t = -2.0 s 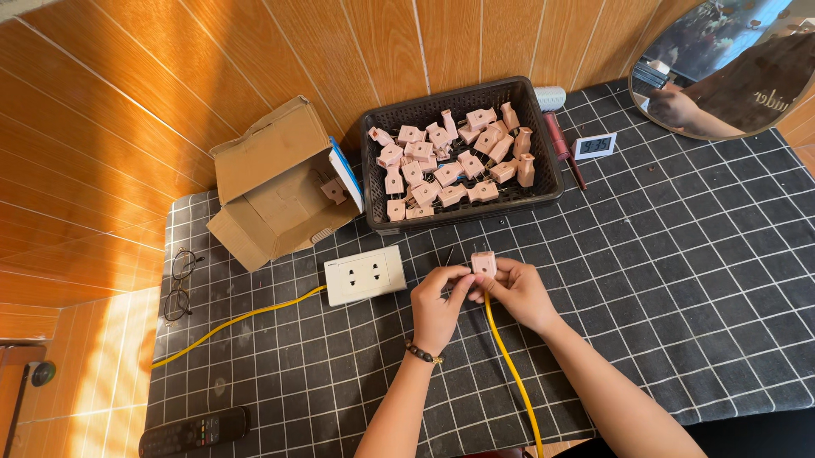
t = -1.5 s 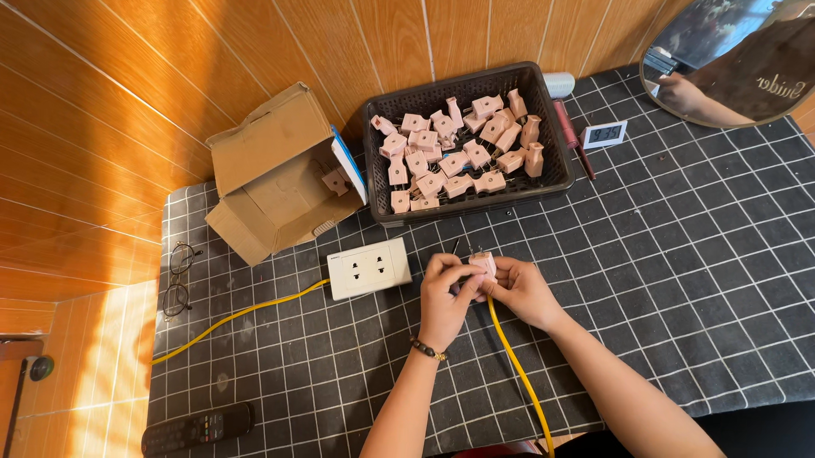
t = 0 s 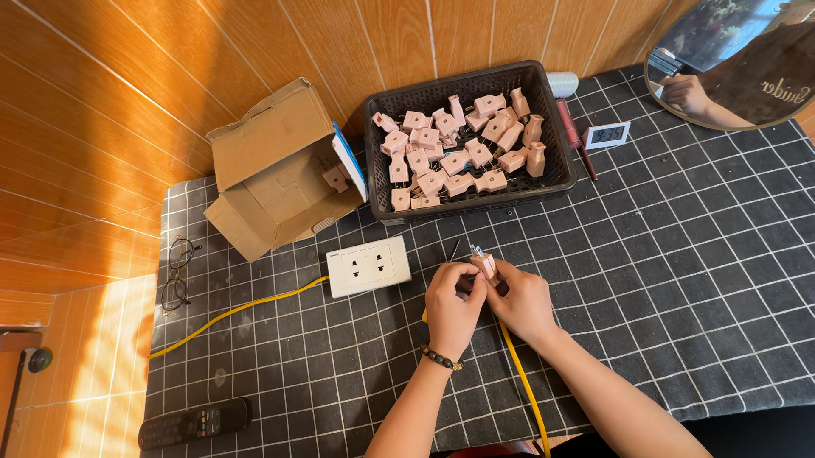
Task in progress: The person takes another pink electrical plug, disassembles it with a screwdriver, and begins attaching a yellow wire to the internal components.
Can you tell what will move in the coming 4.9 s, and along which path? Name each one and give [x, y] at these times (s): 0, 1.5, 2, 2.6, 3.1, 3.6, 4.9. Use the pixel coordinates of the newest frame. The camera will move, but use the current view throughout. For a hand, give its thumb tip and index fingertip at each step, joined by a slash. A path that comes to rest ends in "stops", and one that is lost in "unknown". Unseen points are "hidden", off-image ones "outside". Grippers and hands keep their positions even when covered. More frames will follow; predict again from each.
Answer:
pink plug with yellow cable: [485, 266] [479, 271] [449, 263] [457, 264] [463, 266] [488, 284] [534, 232]
left hand: [479, 277]/[476, 274] [485, 283]/[473, 249] [452, 267]/[443, 249] [463, 269]/[451, 251] [466, 270]/[458, 252] [488, 290]/[486, 267] [457, 276]/[442, 272]
right hand: [485, 281]/[489, 271] [478, 287]/[473, 259] [516, 242]/[519, 223] [509, 220]/[514, 216] [487, 259]/[482, 262] [497, 279]/[486, 286] [528, 241]/[527, 237]

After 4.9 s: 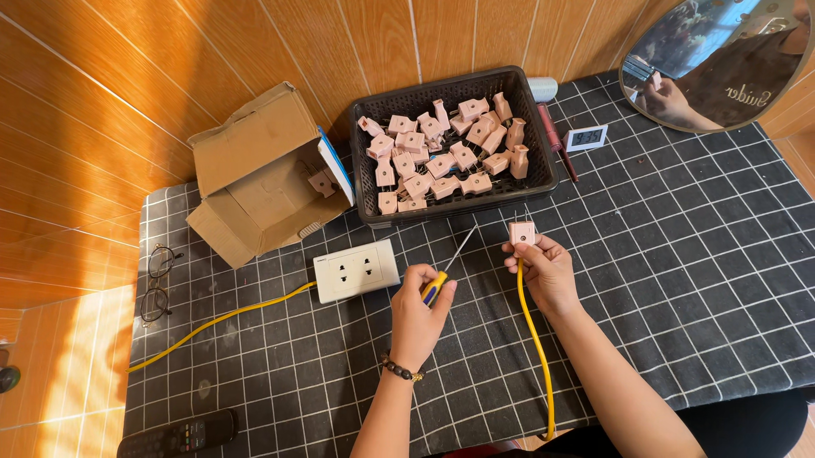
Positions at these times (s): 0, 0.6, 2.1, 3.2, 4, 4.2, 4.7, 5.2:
pink plug with yellow cable: [522, 234] [516, 241] [512, 247] stops
yellow and blue screwdriver: [442, 276] [467, 290] [464, 281] [463, 281] [467, 278] stops
left hand: [448, 280]/[433, 276] [469, 295]/[464, 286] [457, 281]/[456, 272] [455, 282]/[453, 269] [462, 285]/[474, 271] [455, 284]/[454, 266] [459, 285]/[469, 269] [461, 290]/[471, 271]
right hand: [516, 243]/[516, 239] [509, 253]/[514, 248] stops

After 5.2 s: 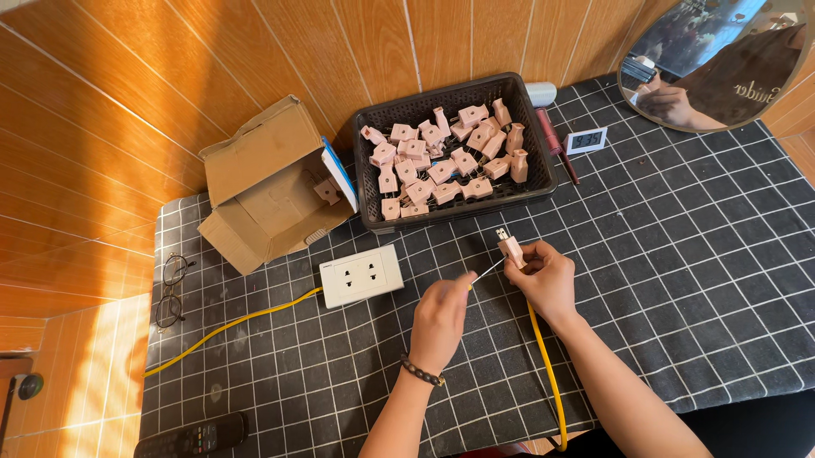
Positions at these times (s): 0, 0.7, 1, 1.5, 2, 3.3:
pink plug with yellow cable: [512, 251] [511, 247] [507, 251] [526, 239] [528, 269] [393, 348]
yellow and blue screwdriver: [470, 285] [467, 288] [464, 291] [471, 288] [479, 317] [474, 319]
left hand: [462, 293]/[471, 274] [470, 296]/[469, 281] [460, 291]/[473, 285] [471, 295]/[474, 284] [489, 315]/[497, 298] [398, 364]/[400, 358]
right hand: [508, 261]/[516, 252] [511, 259]/[519, 246] [510, 263]/[516, 251] [523, 254]/[532, 242] [521, 263]/[509, 238] [386, 337]/[383, 346]

